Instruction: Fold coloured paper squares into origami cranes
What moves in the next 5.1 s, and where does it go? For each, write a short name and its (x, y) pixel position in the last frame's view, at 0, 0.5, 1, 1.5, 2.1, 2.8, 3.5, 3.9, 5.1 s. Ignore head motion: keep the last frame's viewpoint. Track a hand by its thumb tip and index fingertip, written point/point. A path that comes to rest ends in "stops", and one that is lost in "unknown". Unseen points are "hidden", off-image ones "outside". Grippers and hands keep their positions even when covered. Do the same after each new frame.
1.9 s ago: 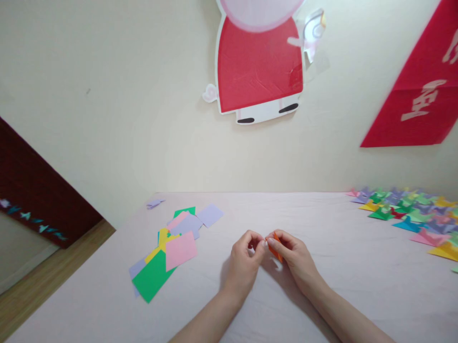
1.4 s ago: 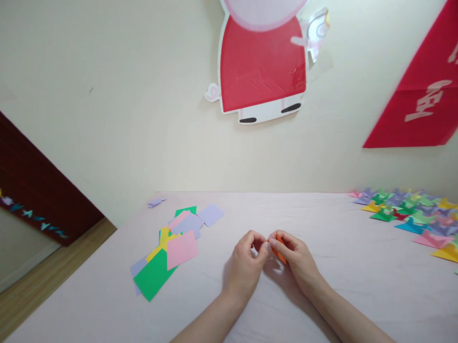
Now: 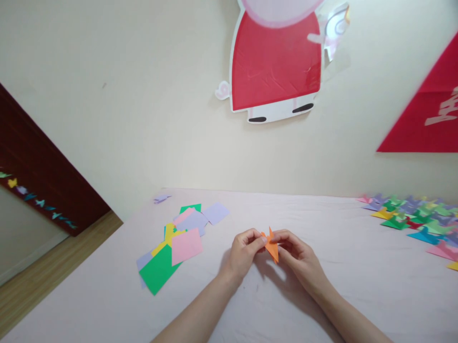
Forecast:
left hand: (270, 236)/(263, 248) (274, 245)/(266, 252) (273, 242)/(271, 242) (272, 243)/(265, 245) (277, 251)/(270, 240) (279, 254)/(273, 260) (275, 248)/(268, 256) (273, 243)/(269, 256) (270, 244)/(274, 251)
right hand: (274, 247)/(271, 244) (276, 240)/(283, 242) (274, 241)/(276, 244) (274, 243)/(281, 246) (272, 243)/(276, 251) (276, 238)/(274, 245) (281, 237)/(280, 244) (279, 240)/(278, 244) (275, 256)/(270, 244)

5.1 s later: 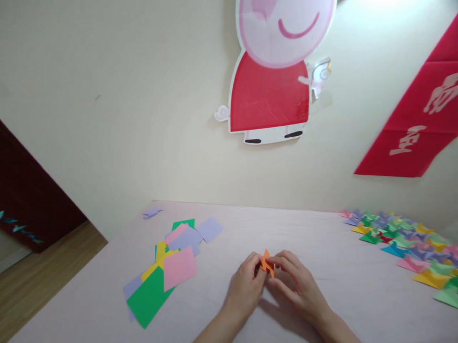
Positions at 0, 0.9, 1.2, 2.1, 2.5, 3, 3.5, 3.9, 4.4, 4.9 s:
orange origami crane: (267, 264) (387, 251) (377, 246) (384, 250) stops
lavender paper square: (188, 239) (188, 239) (188, 239) (188, 239) (188, 239) (188, 239) (229, 253) (283, 272) (283, 281) (276, 278)
left hand: (266, 265)/(269, 271) (271, 272)/(276, 273) (270, 271)/(276, 274) (269, 274)/(276, 276) (252, 275)/(261, 267) (181, 240)/(175, 233) unknown
right hand: (272, 279)/(266, 266) (389, 242)/(398, 256) (385, 245)/(386, 251) (417, 238)/(418, 227) (277, 288)/(268, 271) (270, 288)/(262, 277) (277, 292)/(265, 281) (302, 288)/(286, 276) (296, 286)/(296, 293) (286, 273)/(284, 273)

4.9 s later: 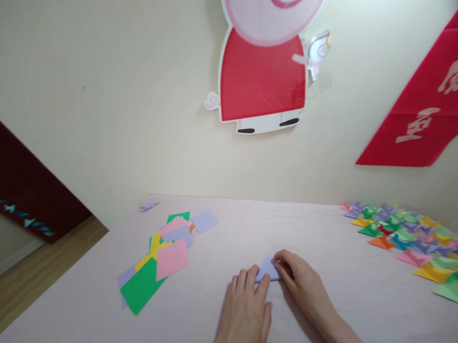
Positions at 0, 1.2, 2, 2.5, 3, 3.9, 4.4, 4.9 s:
lavender paper square: (268, 270) (269, 268) (272, 271) (267, 275) (273, 288) (268, 279) stops
left hand: (265, 304)/(270, 277) (277, 304)/(274, 277) (258, 305)/(255, 285) (246, 305)/(248, 266) outside/(266, 279) (279, 333)/(268, 285) (281, 328)/(272, 284) (282, 329)/(272, 285)
right hand: (278, 264)/(275, 265) (278, 263)/(274, 265) (297, 272)/(287, 257) (280, 280)/(274, 269) (292, 278)/(276, 284) (279, 275)/(276, 274) (280, 273)/(275, 279) (279, 273)/(275, 280)

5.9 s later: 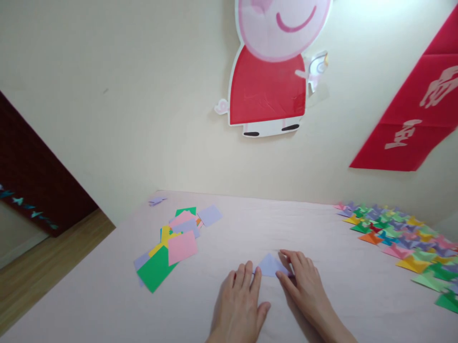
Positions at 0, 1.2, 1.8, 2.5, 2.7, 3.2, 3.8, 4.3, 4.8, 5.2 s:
lavender paper square: (270, 266) (276, 285) (264, 273) stops
left hand: (268, 302)/(259, 270) (275, 319)/(271, 277) (272, 324)/(265, 278) (288, 339)/(270, 283) (288, 339)/(270, 283) (289, 336)/(270, 283) stops
right hand: (281, 270)/(279, 256) (287, 283)/(278, 291) (273, 266)/(273, 270) (269, 266)/(271, 270) (269, 264)/(271, 270) (270, 265)/(271, 270) (272, 272)/(270, 263) (271, 275)/(266, 269) (275, 272)/(267, 270) (275, 271)/(267, 269)

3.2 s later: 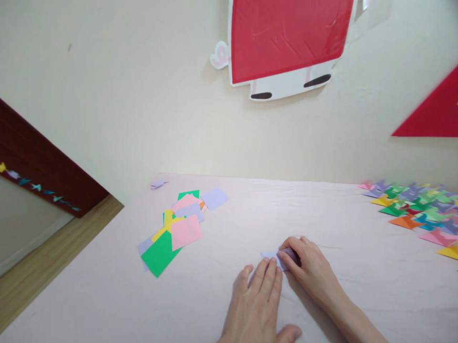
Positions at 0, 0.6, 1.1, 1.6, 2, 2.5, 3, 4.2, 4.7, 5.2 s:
left hand: (304, 329)/(281, 271) (305, 330)/(282, 271) (302, 327)/(281, 271) (302, 330)/(282, 273) (302, 328)/(281, 273) (283, 308)/(273, 272) (266, 277)/(262, 251) (273, 294)/(273, 264) (300, 330)/(279, 270) (301, 330)/(280, 269)
right hand: (281, 251)/(282, 257) (283, 259)/(281, 249) (283, 262)/(278, 255) (287, 259)/(278, 256) (287, 258)/(278, 255) (280, 263)/(277, 250) (306, 261)/(294, 252) (285, 258)/(291, 267) (278, 251)/(284, 258) (278, 249)/(284, 257)

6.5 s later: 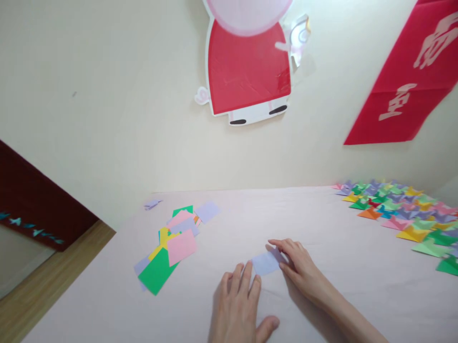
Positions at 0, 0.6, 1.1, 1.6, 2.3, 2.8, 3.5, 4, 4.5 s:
lavender paper square: (266, 263) (268, 246) (258, 237) (257, 237) (258, 241) (259, 239) (267, 234) (270, 236) (269, 240)
left hand: (278, 318)/(259, 279) (262, 277)/(250, 239) (261, 234)/(253, 225) (258, 232)/(251, 222) (263, 244)/(256, 224) (260, 241)/(256, 222) (264, 242)/(266, 238) (263, 241)/(265, 239) (264, 240)/(263, 242)
right hand: (284, 263)/(268, 244) (280, 252)/(275, 245) (273, 234)/(268, 224) (267, 238)/(262, 235) (269, 238)/(265, 237) (268, 243)/(266, 246) (269, 241)/(269, 243) (273, 240)/(273, 230) (273, 238)/(273, 232)

